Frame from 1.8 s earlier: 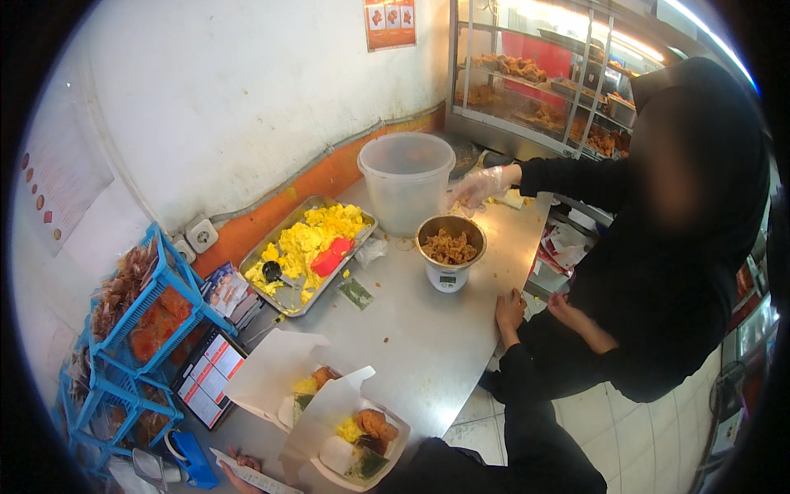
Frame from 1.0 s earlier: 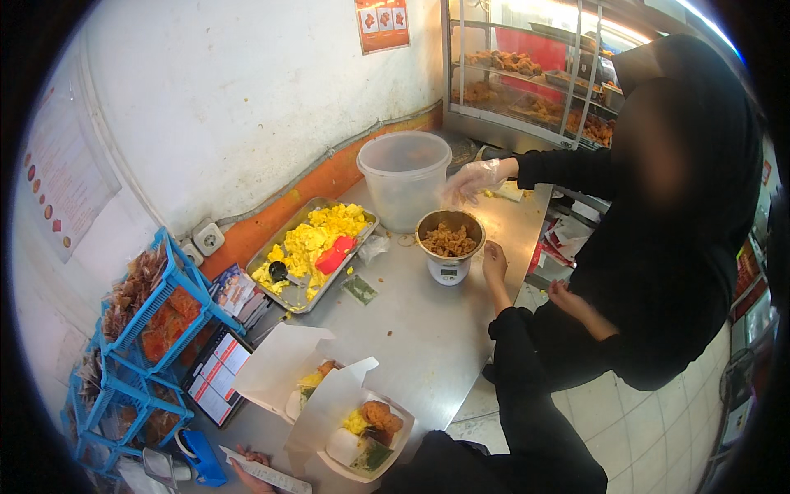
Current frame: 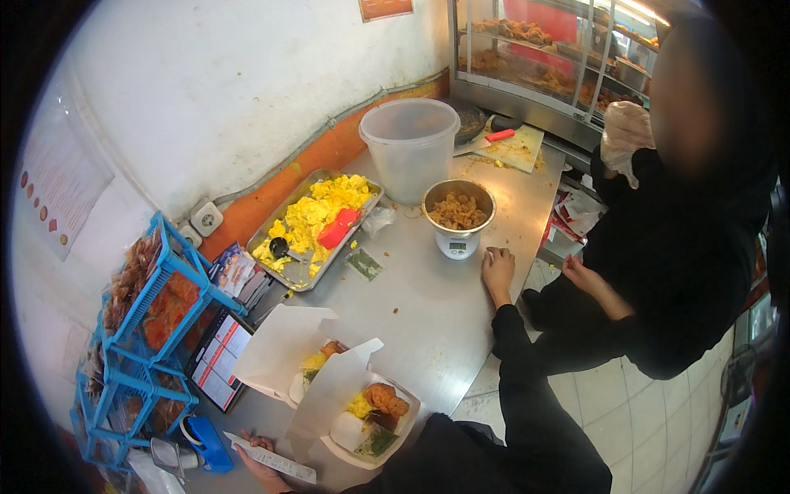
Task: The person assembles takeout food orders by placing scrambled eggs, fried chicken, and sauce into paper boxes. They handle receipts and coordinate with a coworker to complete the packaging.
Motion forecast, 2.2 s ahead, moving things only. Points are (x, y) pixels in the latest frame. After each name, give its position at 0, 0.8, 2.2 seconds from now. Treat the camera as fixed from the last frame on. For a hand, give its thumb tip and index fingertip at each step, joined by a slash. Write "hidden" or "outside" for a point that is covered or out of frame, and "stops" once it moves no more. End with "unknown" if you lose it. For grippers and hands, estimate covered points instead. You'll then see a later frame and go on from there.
long white paper receipt: (270, 459) hidden (252, 446)
left hand: (233, 445)/(241, 430) (228, 428)/(239, 412) (229, 427)/(240, 411)
right hand: (487, 254)/(489, 250) (484, 255)/(486, 252) (457, 259)/(461, 253)

